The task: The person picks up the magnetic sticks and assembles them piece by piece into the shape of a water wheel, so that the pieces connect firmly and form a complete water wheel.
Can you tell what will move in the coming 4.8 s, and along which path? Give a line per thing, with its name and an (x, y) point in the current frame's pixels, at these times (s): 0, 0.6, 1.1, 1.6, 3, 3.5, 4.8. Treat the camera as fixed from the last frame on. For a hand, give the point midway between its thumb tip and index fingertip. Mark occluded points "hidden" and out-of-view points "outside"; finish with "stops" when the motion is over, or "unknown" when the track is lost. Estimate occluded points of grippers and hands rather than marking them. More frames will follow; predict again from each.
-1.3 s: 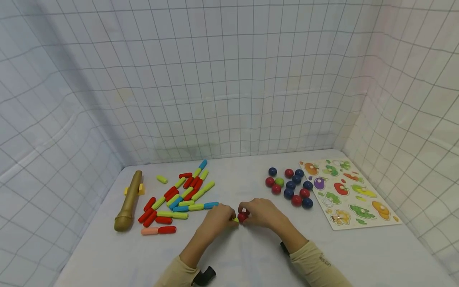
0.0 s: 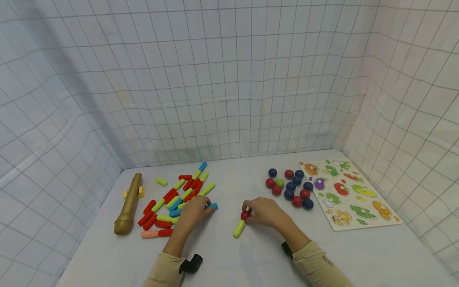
lime green magnetic stick: (240, 229) (240, 229) (240, 229) (245, 231) (250, 230) (251, 230) hidden
light blue magnetic stick: (212, 206) (228, 217) (233, 219) (233, 223) (237, 226) (237, 229) (247, 229)
lime green magnetic stick: (195, 209) (195, 209) (195, 209) (195, 206) (206, 208) (228, 214) (233, 219)
left hand: (206, 208) (222, 219) (226, 222) (192, 207) (198, 210) (222, 214) (173, 219)

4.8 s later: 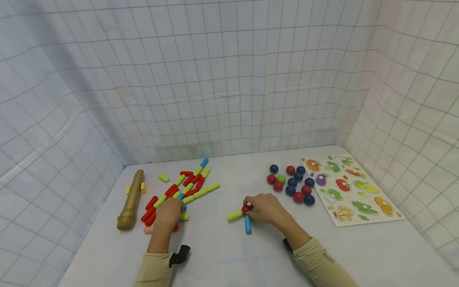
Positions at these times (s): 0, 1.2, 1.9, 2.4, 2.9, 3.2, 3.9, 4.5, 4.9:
light blue magnetic stick: (248, 225) (249, 229) (251, 226) (257, 221) hidden hidden hidden hidden hidden
lime green magnetic stick: (235, 215) (233, 224) (236, 225) (241, 224) (246, 224) (246, 224) (247, 225) (245, 226) (250, 223)
lime green magnetic stick: (183, 217) (228, 210) (232, 213) (234, 214) (234, 218) (235, 219) (235, 221) (233, 223) (239, 224)
light blue magnetic stick: (178, 209) (178, 209) (178, 209) (178, 209) (181, 208) (181, 208) (208, 204) (230, 210) (233, 214)
left hand: (175, 215) (220, 210) (224, 214) (226, 216) (175, 207) (174, 209) (201, 206) (224, 210) (226, 215)

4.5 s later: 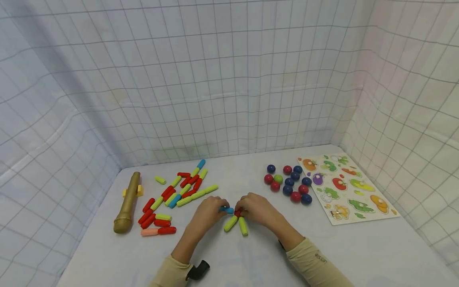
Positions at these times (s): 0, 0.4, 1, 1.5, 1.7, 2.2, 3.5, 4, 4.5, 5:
lime green magnetic stick: (243, 226) (248, 223) hidden hidden hidden hidden hidden (251, 207) stops
lime green magnetic stick: (231, 223) (236, 225) (240, 225) (241, 223) (241, 224) (242, 224) (247, 219) stops
light blue magnetic stick: (227, 210) (231, 214) (230, 219) (231, 219) (230, 220) (231, 220) (236, 224) stops
lime green magnetic stick: (164, 217) (164, 217) (167, 214) (170, 211) (170, 212) (200, 208) (236, 202) hidden hidden hidden
dark blue magnetic ball: (306, 199) (306, 199) (306, 199) (306, 199) (306, 199) (306, 199) (306, 199) (292, 199) (278, 200) (264, 200)
left hand: (221, 211) (223, 216) (166, 216) (165, 218) (165, 214) (196, 210) (235, 202) (236, 209) stops
right hand: (232, 212) (232, 211) (232, 211) (232, 210) (231, 211) (232, 210) (235, 204) (294, 200) (289, 196) (256, 200)

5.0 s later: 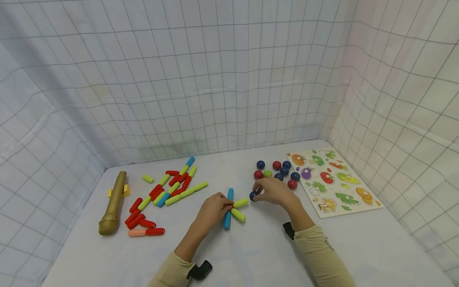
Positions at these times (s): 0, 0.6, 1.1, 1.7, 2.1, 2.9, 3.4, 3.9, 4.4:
red magnetic ball: (231, 206) (230, 206) (225, 209) (225, 209) (226, 209) (225, 210) (225, 212) (226, 214) (228, 216)
lime green magnetic stick: hidden hidden hidden hidden hidden hidden (214, 223) (216, 224) (226, 232)
light blue magnetic stick: (230, 195) (229, 195) (223, 196) (215, 195) hidden hidden hidden hidden hidden
lime green magnetic stick: (241, 203) (240, 204) (236, 203) (233, 200) (231, 198) (228, 200) (226, 199) (226, 200) hidden
lime green magnetic stick: (238, 214) (238, 215) (235, 214) (237, 209) (237, 207) (236, 205) (237, 207) (237, 208) (228, 202)
light blue magnetic stick: (227, 221) (227, 222) (226, 222) (232, 221) (234, 219) (236, 218) (237, 219) (237, 219) (238, 209)
lime green magnetic stick: hidden hidden hidden (220, 222) (222, 223) (225, 225) (227, 227) (228, 227) (239, 220)
dark blue magnetic ball: (254, 196) (251, 199) (246, 197) (239, 190) (235, 189) (230, 189) (228, 191) (227, 191) (206, 199)
red magnetic ball: (285, 192) (285, 192) (283, 194) (281, 197) (257, 200) (248, 200) (248, 202) (248, 202) (230, 192)
dark blue magnetic ball: (276, 185) (276, 185) (276, 185) (276, 185) (276, 185) (276, 185) (276, 185) (276, 185) (270, 194)
left hand: (226, 206) (225, 207) (220, 209) (221, 209) (220, 210) (220, 212) (219, 212) (221, 215) (223, 217)
right hand: (246, 196) (244, 200) (265, 189) (273, 197) (248, 200) (240, 201) (249, 192) (267, 184) (262, 194)

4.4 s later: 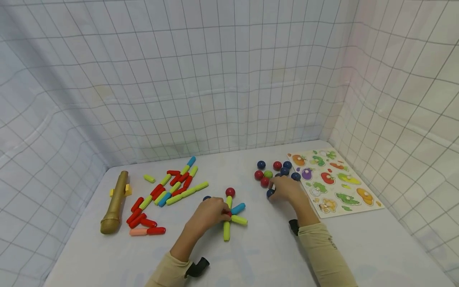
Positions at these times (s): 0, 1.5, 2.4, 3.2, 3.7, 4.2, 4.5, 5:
lime green magnetic stick: (227, 231) (227, 231) (238, 228) (241, 225) (242, 224) (242, 225) (245, 222) (247, 216)
light blue magnetic stick: hidden (216, 224) (225, 231) (229, 231) (230, 231) (231, 232) (235, 232) (243, 228)
light blue magnetic stick: (238, 209) (239, 208) (233, 204) (231, 204) (231, 203) (230, 203) (227, 201) hidden
lime green magnetic stick: (239, 220) (239, 219) (242, 212) (241, 209) (241, 209) (241, 209) (240, 207) (236, 201)
dark blue magnetic ball: (207, 199) (206, 199) hidden hidden hidden hidden (207, 236) (219, 246)
red magnetic ball: (230, 192) (230, 192) (216, 196) (212, 199) (211, 199) (209, 200) (207, 208) (203, 221)
dark blue magnetic ball: (270, 194) (248, 201) (236, 194) (231, 193) (230, 192) (229, 194) (224, 195) (214, 201)
red magnetic ball: hidden hidden (267, 197) (252, 200) (252, 201) (251, 201) (247, 197) (236, 194)
left hand: (223, 217) (222, 215) (225, 216) (226, 216) (226, 216) (226, 219) (228, 218) (236, 214)
right hand: (262, 194) (274, 182) (259, 198) (244, 202) (245, 201) (258, 183) (257, 187) (258, 190)

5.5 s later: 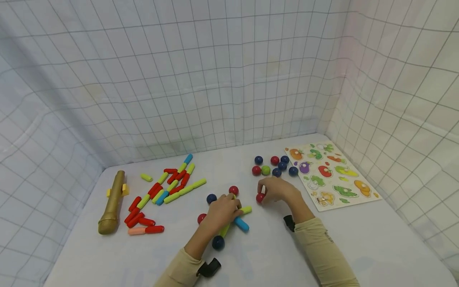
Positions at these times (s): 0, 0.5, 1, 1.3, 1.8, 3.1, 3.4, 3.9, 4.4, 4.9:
lime green magnetic stick: (245, 210) (243, 208) (240, 206) (239, 204) (234, 201) (234, 196) (236, 193) stops
light blue magnetic stick: (242, 224) (241, 223) (239, 222) (241, 219) (242, 211) (238, 207) hidden hidden hidden hidden
lime green magnetic stick: (224, 230) (223, 230) (224, 228) (227, 228) (234, 226) (239, 220) stops
lime green magnetic stick: (232, 198) (231, 198) (229, 198) (225, 197) hidden hidden (222, 202) stops
dark blue magnetic ball: (218, 242) (218, 242) (218, 242) (225, 244) (241, 240) (248, 231) stops
red magnetic ball: (202, 218) (200, 219) (204, 226) (207, 230) (211, 238) (219, 236) stops
dark blue magnetic ball: (212, 199) (210, 199) (206, 198) (202, 201) hidden hidden (207, 220) stops
red magnetic ball: (233, 191) (232, 191) (228, 190) (223, 190) (212, 194) stops
red magnetic ball: (260, 198) (253, 202) (249, 199) (246, 195) (238, 191) (236, 187) stops
dark blue magnetic ball: (277, 172) (277, 172) (277, 172) (276, 176) (275, 183) hidden hidden (261, 200) stops
red magnetic stick: (154, 230) (154, 230) (154, 230) (154, 230) (154, 230) (154, 230) (156, 227) (158, 224) (195, 207) (207, 208)
left hand: (235, 212) (233, 209) (225, 215) (225, 214) (226, 214) (225, 207) (177, 219) (155, 228) (187, 202) (200, 205)
right hand: (254, 199) (247, 203) (243, 197) (258, 176) (265, 185) (232, 203) (222, 210) stops

